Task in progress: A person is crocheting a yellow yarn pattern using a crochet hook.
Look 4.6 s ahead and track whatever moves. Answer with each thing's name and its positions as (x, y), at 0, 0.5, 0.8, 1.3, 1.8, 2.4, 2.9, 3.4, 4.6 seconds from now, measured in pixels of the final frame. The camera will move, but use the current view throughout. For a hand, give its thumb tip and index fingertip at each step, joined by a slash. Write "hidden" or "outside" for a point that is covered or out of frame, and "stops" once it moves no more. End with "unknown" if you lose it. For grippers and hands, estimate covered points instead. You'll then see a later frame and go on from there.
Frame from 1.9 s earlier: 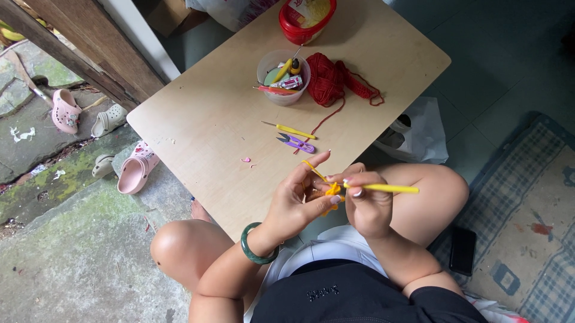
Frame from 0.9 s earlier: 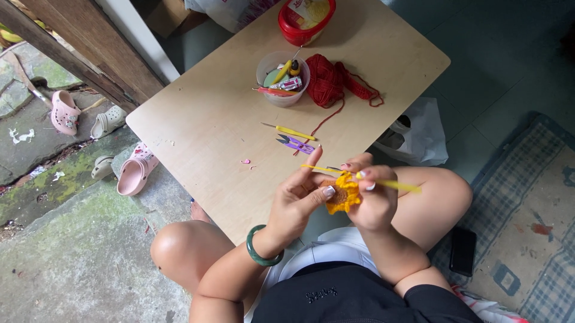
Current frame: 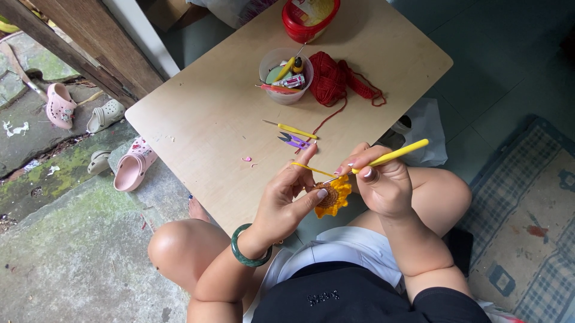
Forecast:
yellow-handled crochet hook: (374, 163) (370, 159) (375, 161) (382, 170) (383, 169) (390, 203) (387, 198) (380, 185) (352, 240)
crocheted sunflower with yellow yarn: (332, 196) (332, 198) (326, 199) (324, 200) (324, 200) (323, 202) (319, 198) (316, 193) (320, 190)
left hand: (326, 195)/(313, 146) (325, 193)/(314, 141) (322, 191)/(313, 141) (321, 188)/(313, 146) (320, 189)/(315, 149) (319, 190)/(316, 154) (315, 183)/(311, 152) (307, 180)/(299, 148) (314, 209)/(325, 209)
right hand: (362, 169)/(356, 171) (360, 166)/(353, 169) (358, 169)/(351, 173) (355, 180)/(348, 185) (359, 181)/(350, 185) (353, 206)/(347, 205) (359, 197)/(350, 199) (354, 192)/(344, 191) (335, 213)/(326, 224)

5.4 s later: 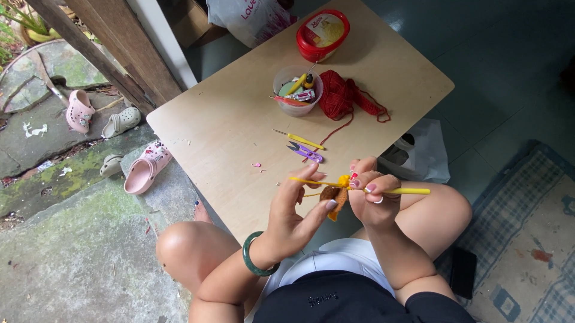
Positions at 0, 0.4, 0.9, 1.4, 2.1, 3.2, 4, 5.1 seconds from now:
yellow-handled crochet hook: (381, 189) (372, 180) (376, 181) (393, 211) (369, 226) (348, 242) (359, 239) (376, 235)
crocheted sunflower with yellow yarn: (335, 196) (338, 200) (335, 198) (334, 195) (330, 185) (326, 192) (338, 210) (328, 189)
left hand: (329, 200)/(314, 160) (328, 198)/(316, 165) (327, 200)/(315, 170) (323, 200)/(316, 175) (319, 191)/(308, 153) (324, 214)/(331, 212) (339, 220)/(309, 146) (323, 189)/(314, 159)
right hand: (374, 197)/(369, 197) (380, 188)/(371, 190) (378, 188)/(370, 190) (368, 213)/(362, 211) (342, 204)/(342, 204) (332, 222)/(328, 232) (340, 219)/(333, 228) (345, 213)/(345, 210)

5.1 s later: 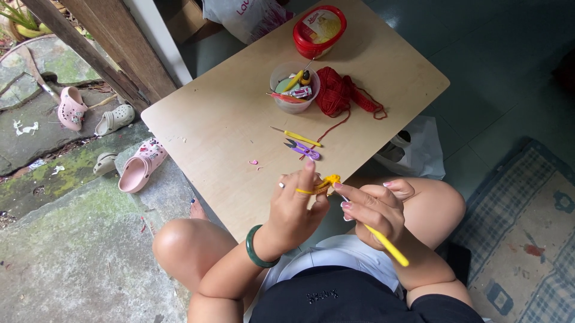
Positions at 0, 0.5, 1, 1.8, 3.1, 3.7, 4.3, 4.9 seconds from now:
yellow-handled crochet hook: (373, 231) (388, 196) (380, 175) (369, 186) (378, 197) (380, 203) (389, 196) (388, 190)
crocheted sunflower with yellow yarn: (325, 185) (325, 185) (324, 190) (315, 191) (333, 198) (343, 209) (332, 203) (323, 211)
left hand: (319, 185)/(311, 154) (321, 185)/(313, 150) (331, 193)/(314, 141) (331, 203)/(320, 141) (333, 195)/(333, 163) (342, 210)/(328, 155) (334, 206)/(322, 149) (319, 209)/(330, 160)
right hand: (342, 210)/(342, 207) (363, 189)/(355, 189) (372, 177)/(365, 176) (358, 194)/(355, 190) (359, 195)/(349, 202) (364, 206)/(357, 207) (377, 202)/(367, 199) (378, 199)/(366, 199)

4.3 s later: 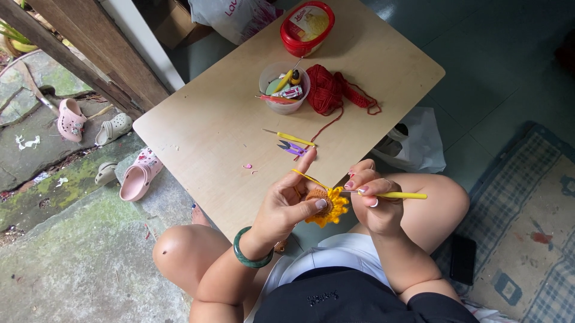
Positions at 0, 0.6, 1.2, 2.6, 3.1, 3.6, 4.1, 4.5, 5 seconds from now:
yellow-handled crochet hook: (382, 195) (382, 188) (384, 186) (377, 203) (373, 211) (352, 234) (377, 199) (379, 198) (379, 192)
crocheted sunflower with yellow yarn: (324, 205) (316, 212) (315, 209) (318, 206) (316, 213) (322, 211) (319, 209) (314, 210) (314, 210)
left hand: (326, 207)/(313, 150) (312, 211)/(322, 161) (314, 208)/(323, 159) (324, 204)/(320, 161) (330, 211)/(324, 168) (332, 209)/(319, 166) (329, 208)/(315, 157) (324, 210)/(318, 163) (330, 210)/(323, 160)
right hand: (371, 201)/(361, 199) (371, 198)/(360, 198) (370, 193)/(359, 194) (357, 205)/(347, 209) (351, 214)/(341, 217) (332, 220)/(329, 225) (367, 205)/(360, 205) (369, 204)/(361, 205) (370, 199)/(359, 198)

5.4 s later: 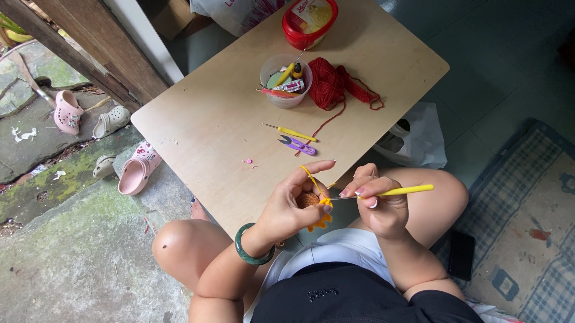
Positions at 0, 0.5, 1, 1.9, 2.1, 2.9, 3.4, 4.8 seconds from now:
yellow-handled crochet hook: (383, 193) (369, 196) (378, 204) (354, 223) (376, 210) (375, 180) (379, 176) (370, 167)
crocheted sunflower with yellow yarn: (314, 208) (323, 200) (322, 211) (323, 203) (320, 220) (314, 217) (334, 197) (332, 194)
left hand: (329, 211)/(329, 161) (330, 198)/(325, 160) (336, 205)/(326, 158) (332, 203)/(330, 164) (331, 213)/(333, 163) (321, 214)/(335, 173) (335, 198)/(342, 181) (324, 189)/(324, 156)
right hand: (367, 201)/(360, 201) (353, 199)/(342, 196) (359, 211)/(350, 209) (333, 209)/(332, 212) (354, 216)/(347, 210) (372, 186)/(362, 188) (370, 180)/(362, 181) (354, 173)/(347, 170)

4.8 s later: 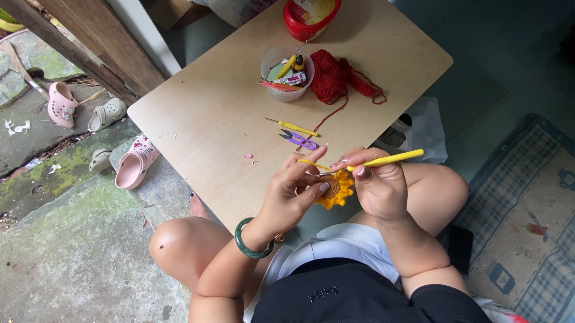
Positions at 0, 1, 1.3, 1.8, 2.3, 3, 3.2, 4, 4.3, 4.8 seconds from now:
yellow-handled crochet hook: (373, 162) (376, 159) (384, 169) (385, 208) (394, 214) (393, 191) (395, 198) (392, 226) (393, 226) (372, 250)
crocheted sunflower with yellow yarn: (333, 189) (329, 192) (327, 194) (327, 186) (344, 185) (340, 188) (339, 189) (338, 191) (337, 190) (346, 194)
left hand: (326, 185)/(326, 151) (323, 186)/(327, 167) (319, 186)/(321, 186) (319, 185)/(323, 157) (331, 200)/(335, 172) (328, 201)/(335, 175) (330, 200)/(336, 178) (330, 202)/(332, 184) (326, 201)/(333, 187) (331, 206)/(338, 196)
right hand: (357, 168)/(350, 166) (359, 168)/(352, 167) (357, 180)/(348, 179) (345, 206)/(344, 198) (361, 206)/(362, 202) (377, 201)/(371, 199) (372, 205)/(371, 202) (360, 220)/(360, 214) (356, 216)/(357, 214) (343, 226)/(349, 229)

